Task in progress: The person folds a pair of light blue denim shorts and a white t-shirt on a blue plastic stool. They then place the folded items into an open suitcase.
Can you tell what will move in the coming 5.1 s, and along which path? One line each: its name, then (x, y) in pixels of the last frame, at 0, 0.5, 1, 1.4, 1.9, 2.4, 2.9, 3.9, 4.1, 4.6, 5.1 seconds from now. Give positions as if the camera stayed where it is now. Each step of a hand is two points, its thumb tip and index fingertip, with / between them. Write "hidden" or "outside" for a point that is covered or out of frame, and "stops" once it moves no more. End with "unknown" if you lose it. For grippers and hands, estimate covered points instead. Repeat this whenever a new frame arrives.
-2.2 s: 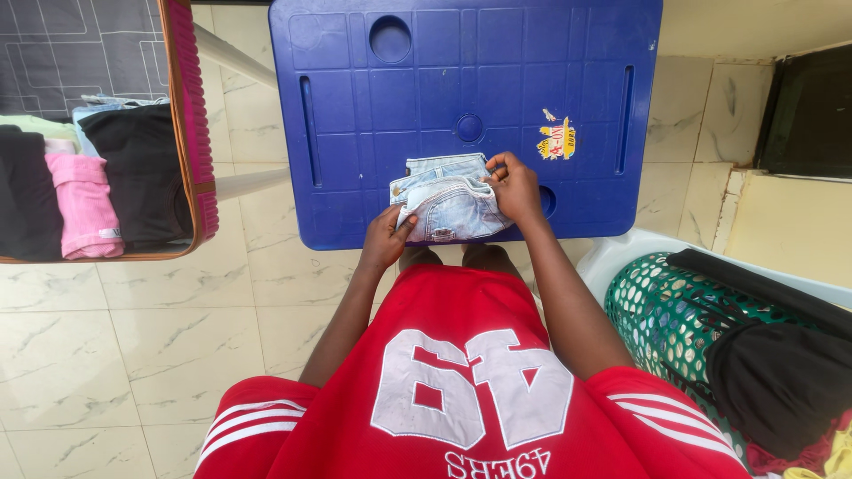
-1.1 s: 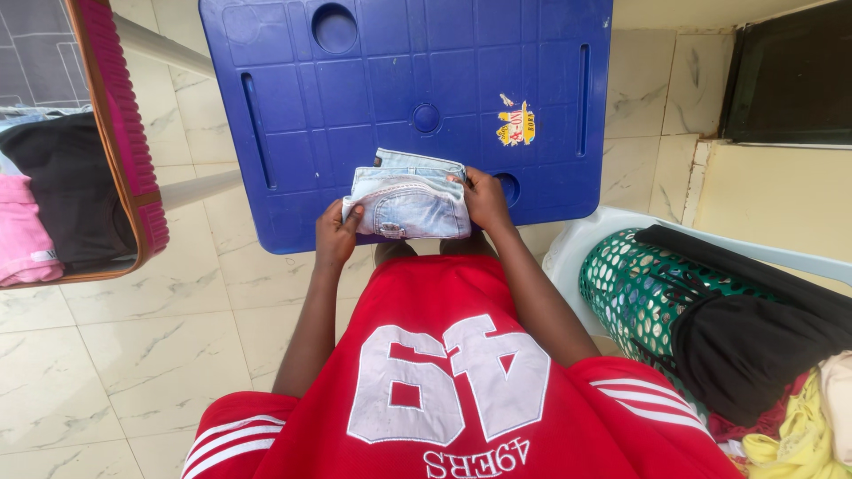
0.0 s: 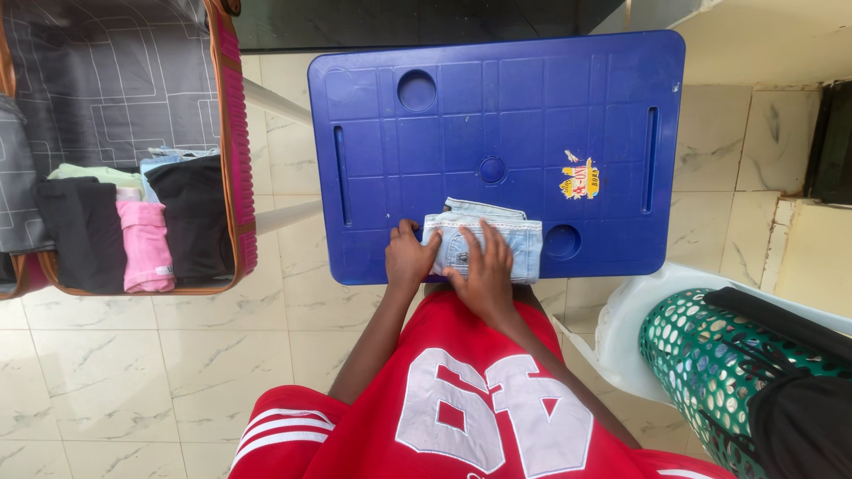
light blue denim shorts: (485, 242) (501, 227) (451, 221) (483, 251) (507, 310) (466, 372) (321, 302) (335, 237) (324, 219) (321, 217) (306, 219)
left hand: (438, 233)/(415, 228) (445, 225)/(439, 244) (440, 230)/(460, 232) (430, 216)/(470, 225) (451, 265)/(452, 263) (419, 337)/(407, 315) (296, 271)/(285, 247) (338, 196)/(316, 174) (339, 187)/(319, 165) (343, 194)/(336, 173) (334, 225)/(336, 225)
right hand: (450, 270)/(470, 227) (443, 262)/(452, 216) (445, 238)/(456, 209) (504, 260)/(503, 227) (554, 350)/(567, 310) (505, 403)/(516, 357) (343, 332)/(362, 312) (347, 266)/(375, 260) (342, 250)/(362, 237) (328, 255)/(346, 247) (298, 228)/(339, 238)

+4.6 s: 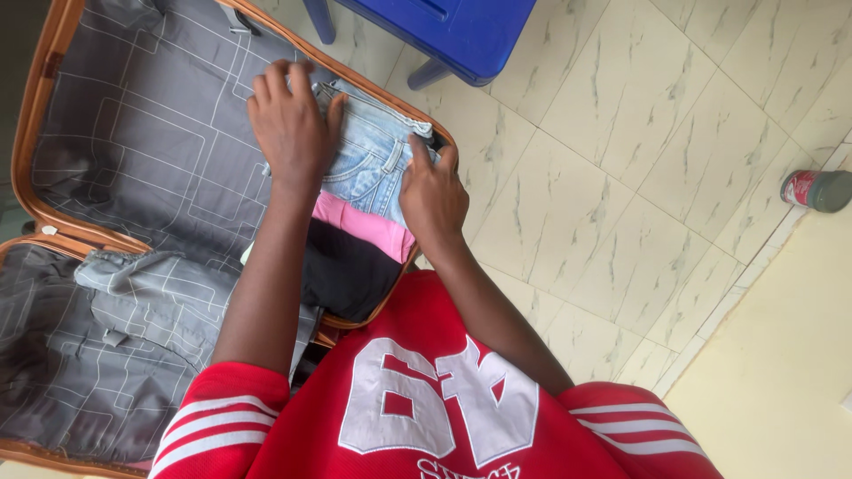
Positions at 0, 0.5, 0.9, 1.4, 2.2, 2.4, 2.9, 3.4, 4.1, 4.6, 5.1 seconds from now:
light blue denim shorts: (362, 154) (318, 190) (313, 215) hidden hidden hidden hidden hidden hidden hidden hidden
left hand: (347, 97)/(314, 83) (380, 133)/(380, 125) (379, 137)/(375, 127) (413, 165)/(413, 142) (642, 221)/(649, 194) (709, 222)/(721, 191) outside outside unknown
right hand: (409, 165)/(413, 135) (359, 180)/(397, 133) (364, 175)/(398, 135) (414, 196)/(424, 150) (619, 241)/(629, 204) (681, 240)/(691, 202) outside outside unknown

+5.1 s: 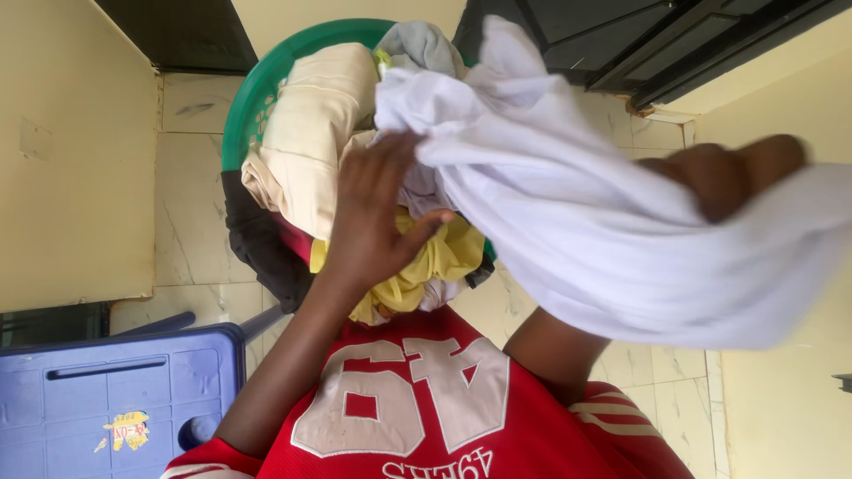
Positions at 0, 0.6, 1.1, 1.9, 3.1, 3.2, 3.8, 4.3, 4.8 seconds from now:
white t-shirt: (586, 213) (461, 276) (303, 377) outside (19, 478) outside outside outside outside
left hand: (440, 216)/(418, 148) (451, 265)/(455, 238) (171, 440)/(174, 398) outside outside/(64, 470) outside/(73, 474) outside outside outside
right hand: (697, 173)/(674, 144) (474, 271)/(462, 234) (229, 406)/(228, 392) outside (26, 453)/(6, 456) (16, 456)/outside (19, 466)/(7, 468) outside outside

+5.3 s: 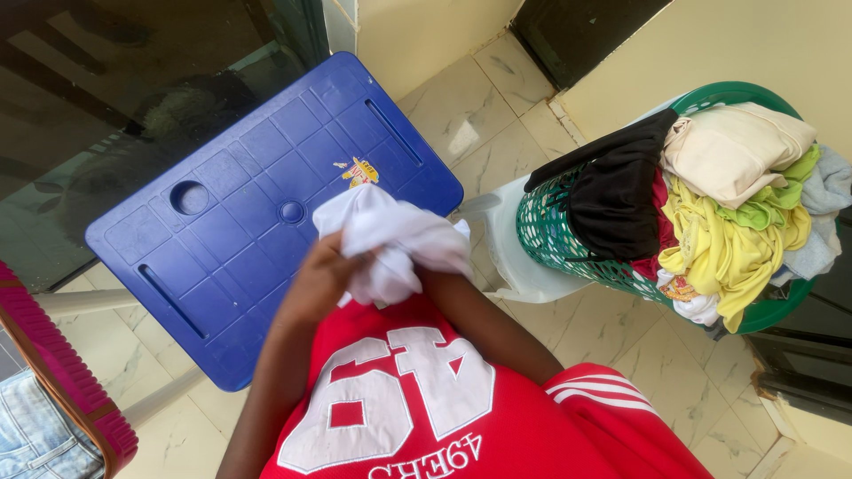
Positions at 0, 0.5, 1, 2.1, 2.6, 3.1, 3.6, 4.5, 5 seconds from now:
white t-shirt: (390, 239) (354, 210) (355, 221) (353, 239) (335, 216) (343, 171) (353, 141) (327, 210) (335, 214)
left hand: (369, 258)/(381, 244) (160, 242)/(175, 228) (296, 230)/(314, 225) (325, 246)/(334, 227) (248, 205)/(244, 197) (364, 262)/(354, 244) (137, 203)/(132, 203) (162, 304)/(148, 297) (137, 283)/(119, 279)
right hand: (342, 238)/(328, 234) (562, 99)/(569, 75) (379, 225)/(381, 171) (360, 233)/(357, 213) (369, 233)/(370, 167) (364, 82)/(331, 82) (629, 1)/outside (526, 127)/(514, 117) (600, 34)/(590, 57)

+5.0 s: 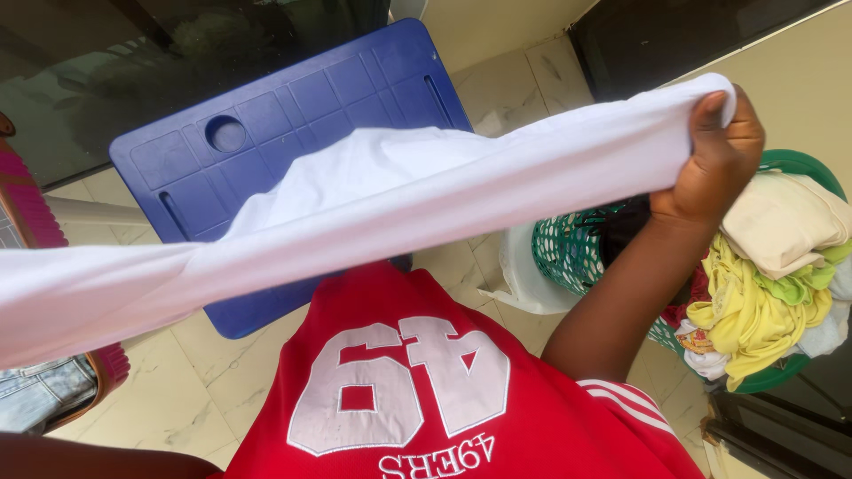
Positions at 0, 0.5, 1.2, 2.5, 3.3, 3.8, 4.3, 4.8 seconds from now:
white t-shirt: (379, 200) (301, 175) (287, 180) (310, 182) (309, 204) (297, 175) (255, 127) (315, 169)
left hand: (138, 218)/(117, 208) (121, 145)/(48, 123) (237, 319)/(228, 316) (192, 329)/(204, 314) (242, 380)/(217, 413) (111, 257)/(113, 291) unknown
right hand: (716, 90)/(691, 108) (480, 56)/(487, 42) (441, 231)/(455, 232) (497, 222)/(488, 217) (502, 240)/(501, 242) (518, 104)/(529, 97) (545, 75)/(563, 66) (495, 184)/(503, 178)

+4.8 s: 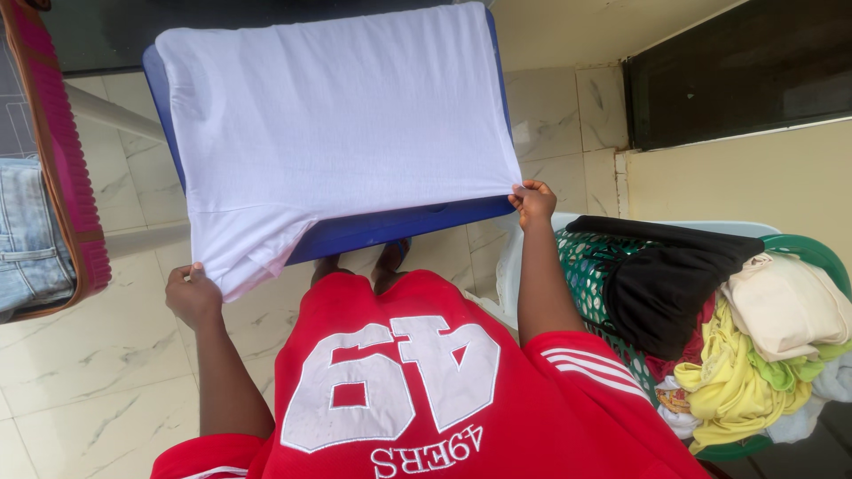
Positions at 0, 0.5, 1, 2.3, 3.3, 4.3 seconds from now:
white t-shirt: (339, 122) (348, 126) (342, 91) (348, 122) (308, 95) (292, 91)
left hand: (198, 267)/(197, 274) (261, 297)/(261, 302) (175, 129)/(200, 141) (221, 251)/(213, 252) (204, 138)/(204, 137) (216, 155)/(204, 147)
right hand: (515, 184)/(524, 180) (523, 196)/(530, 190) (533, 106)/(542, 103) (501, 185)/(521, 188) (226, 130)/(210, 92) (232, 142)/(243, 135)

